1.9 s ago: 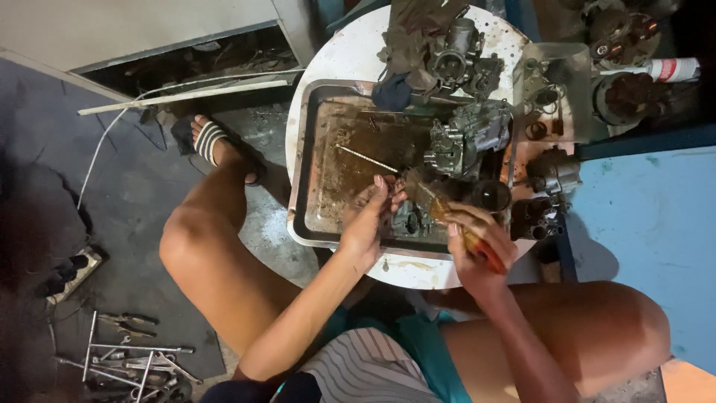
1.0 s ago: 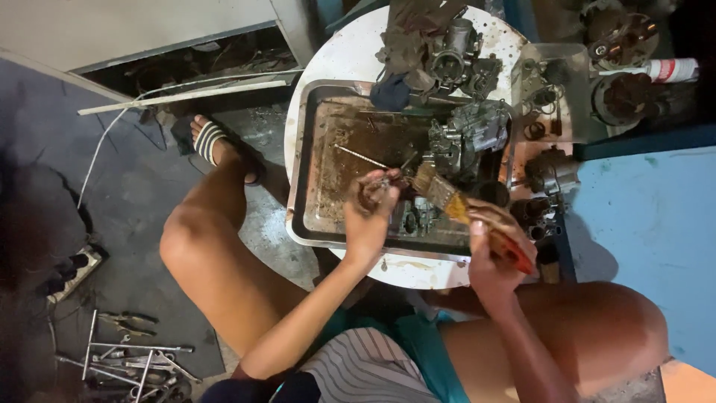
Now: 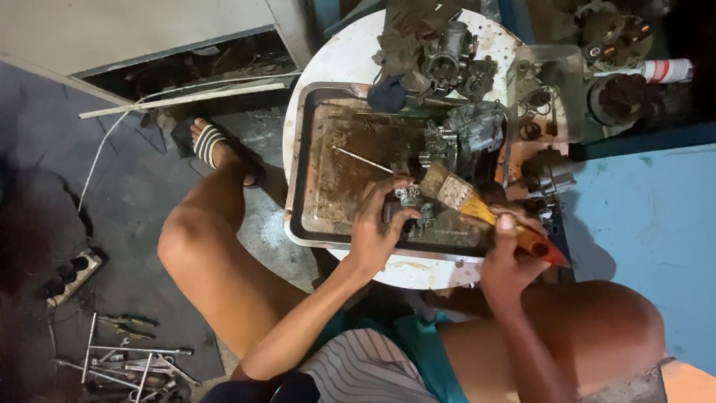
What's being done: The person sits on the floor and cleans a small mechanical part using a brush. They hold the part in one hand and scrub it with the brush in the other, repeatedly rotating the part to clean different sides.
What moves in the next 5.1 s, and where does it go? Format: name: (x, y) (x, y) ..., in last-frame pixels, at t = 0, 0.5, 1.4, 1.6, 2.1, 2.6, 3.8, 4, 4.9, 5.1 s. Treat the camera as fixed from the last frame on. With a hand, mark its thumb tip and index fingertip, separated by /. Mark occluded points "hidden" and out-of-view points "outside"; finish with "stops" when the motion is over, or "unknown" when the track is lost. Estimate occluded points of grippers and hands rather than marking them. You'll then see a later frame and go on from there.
paintbrush with yellow and red handle: (487, 213) (483, 215) (475, 210) (488, 207) (475, 213) (489, 208) (466, 214) (467, 214) (460, 215) (452, 218)
small metal carburetor part: (407, 196) (404, 196) (405, 200) (410, 201) (402, 199) (404, 196) (378, 194) (375, 196) (389, 200) (383, 200)
left hand: (412, 202)/(404, 177) (416, 208)/(400, 179) (421, 214)/(404, 178) (420, 212)/(407, 176) (417, 213)/(401, 173) (415, 208)/(404, 182) (396, 185)/(395, 175) (391, 185)/(396, 182) (363, 187)/(375, 200) (367, 184)/(363, 196)
right hand: (497, 219)/(520, 227) (486, 219)/(514, 213) (479, 212)/(490, 216) (496, 209)/(509, 215) (475, 212)/(485, 215) (495, 206)/(510, 210) (474, 213)/(483, 218) (471, 212)/(482, 218) (463, 222)/(475, 223) (452, 222)/(456, 222)

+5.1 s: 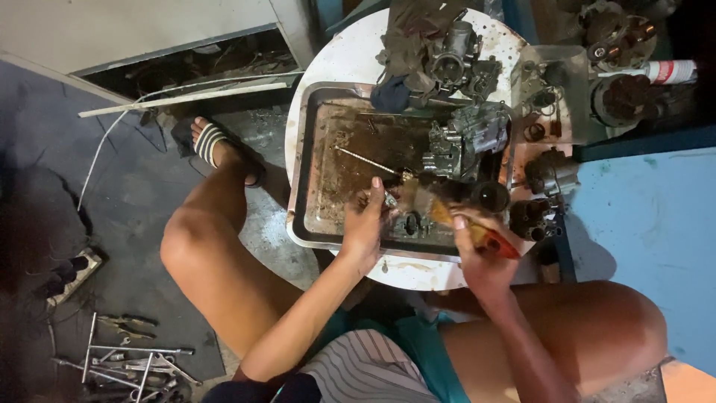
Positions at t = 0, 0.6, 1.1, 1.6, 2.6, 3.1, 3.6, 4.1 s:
paintbrush with yellow and red handle: (456, 219) (441, 225) (475, 210) (472, 213) (475, 214) (463, 214) (490, 203) (463, 215)
left hand: (371, 185)/(366, 197) (368, 186)/(370, 198) (358, 184)/(374, 195) (358, 188)/(372, 199) (392, 194)/(381, 196) (392, 200)/(378, 207) (387, 193)/(381, 195) (376, 185)/(387, 187)
right hand: (457, 224)/(461, 223) (440, 230)/(442, 234) (477, 218)/(481, 216) (485, 227)/(497, 226) (475, 219)/(486, 220) (459, 210)/(476, 211) (484, 202)/(501, 205) (463, 220)/(469, 218)

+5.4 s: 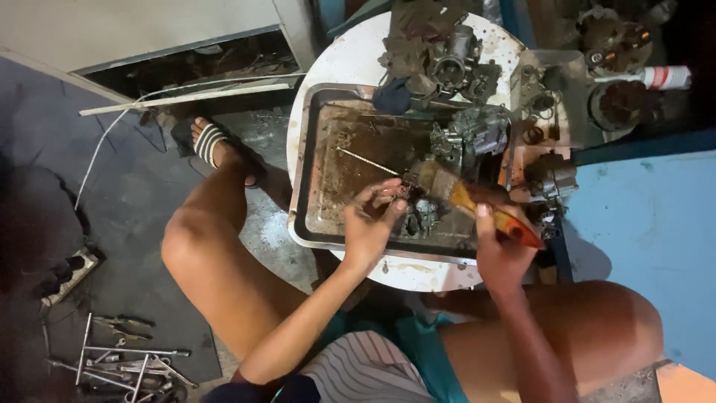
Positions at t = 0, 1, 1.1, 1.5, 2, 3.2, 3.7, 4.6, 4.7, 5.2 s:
paintbrush with yellow and red handle: (474, 205) (491, 205) (483, 206) (474, 204) (475, 207) (464, 214) (469, 210) (463, 211) (470, 208) (458, 214)
small metal carburetor part: (401, 193) (414, 185) (409, 189) (408, 188) (398, 184) (399, 183) (398, 190) (397, 187) (396, 188) (391, 183)
left hand: (409, 201)/(399, 180) (417, 207)/(403, 175) (415, 210)/(394, 171) (416, 212)/(403, 185) (402, 194)/(397, 181) (399, 196)/(405, 188) (400, 199)/(403, 189) (398, 197)/(395, 180) stops
right hand: (479, 209)/(487, 215) (500, 208)/(513, 209) (491, 209)/(509, 213) (484, 211)/(491, 214) (477, 212)/(489, 210) (453, 215)/(467, 211) (465, 213)/(475, 212) (455, 213)/(467, 211) (462, 207)/(472, 204) (447, 215)/(459, 210)

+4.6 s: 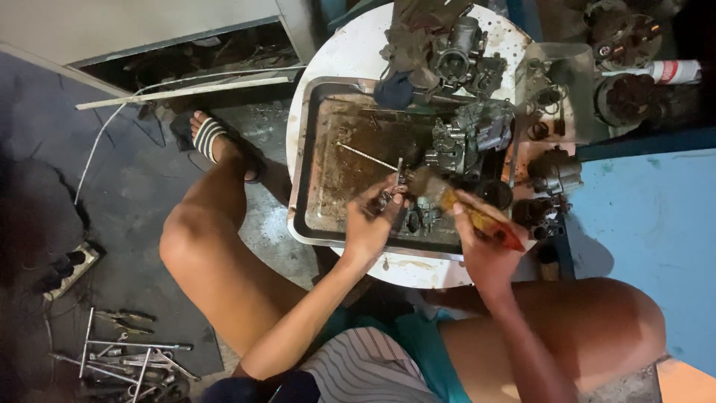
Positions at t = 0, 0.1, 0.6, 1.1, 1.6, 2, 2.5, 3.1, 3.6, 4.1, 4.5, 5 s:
paintbrush with yellow and red handle: (464, 209) (472, 206) (459, 212) (475, 205) (472, 205) (478, 200) (469, 210) (471, 212) (459, 220) (468, 212) (459, 219) (466, 213)
right hand: (455, 211)/(468, 209) (463, 205)/(473, 202) (447, 213)/(460, 209) (469, 204)/(480, 202) (464, 203)/(477, 202) (471, 200)/(481, 198) (459, 211)/(475, 212) (463, 214)/(479, 215) (454, 226)/(469, 224) (462, 217)/(475, 219) (452, 225)/(468, 221) (459, 215)/(471, 217)

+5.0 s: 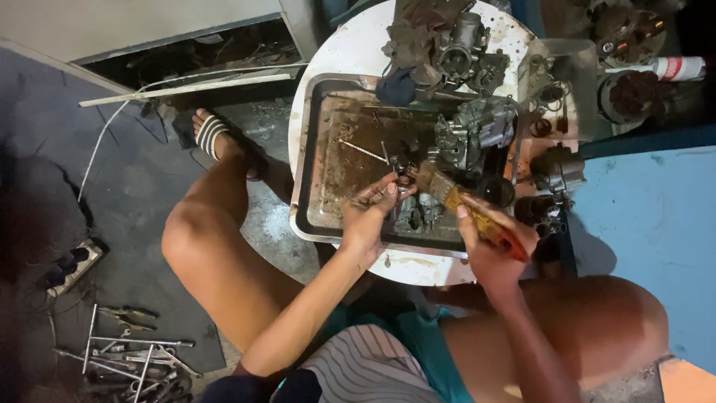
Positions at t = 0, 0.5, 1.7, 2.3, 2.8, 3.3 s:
paintbrush with yellow and red handle: (469, 209) (457, 214) (476, 206) (482, 206) (491, 198) (492, 202)
small metal carburetor part: (393, 174) (392, 173) (406, 182) (410, 186) (419, 188) (423, 190)
left hand: (394, 187)/(391, 175) (395, 185)/(394, 175) (407, 201)/(404, 182) (406, 203)/(406, 186) (411, 208)/(414, 189) (414, 210)/(418, 193)
right hand: (462, 212)/(474, 213) (450, 221)/(465, 222) (470, 206)/(481, 209) (479, 205)/(488, 207) (484, 197)/(495, 196) (478, 199)/(496, 206)

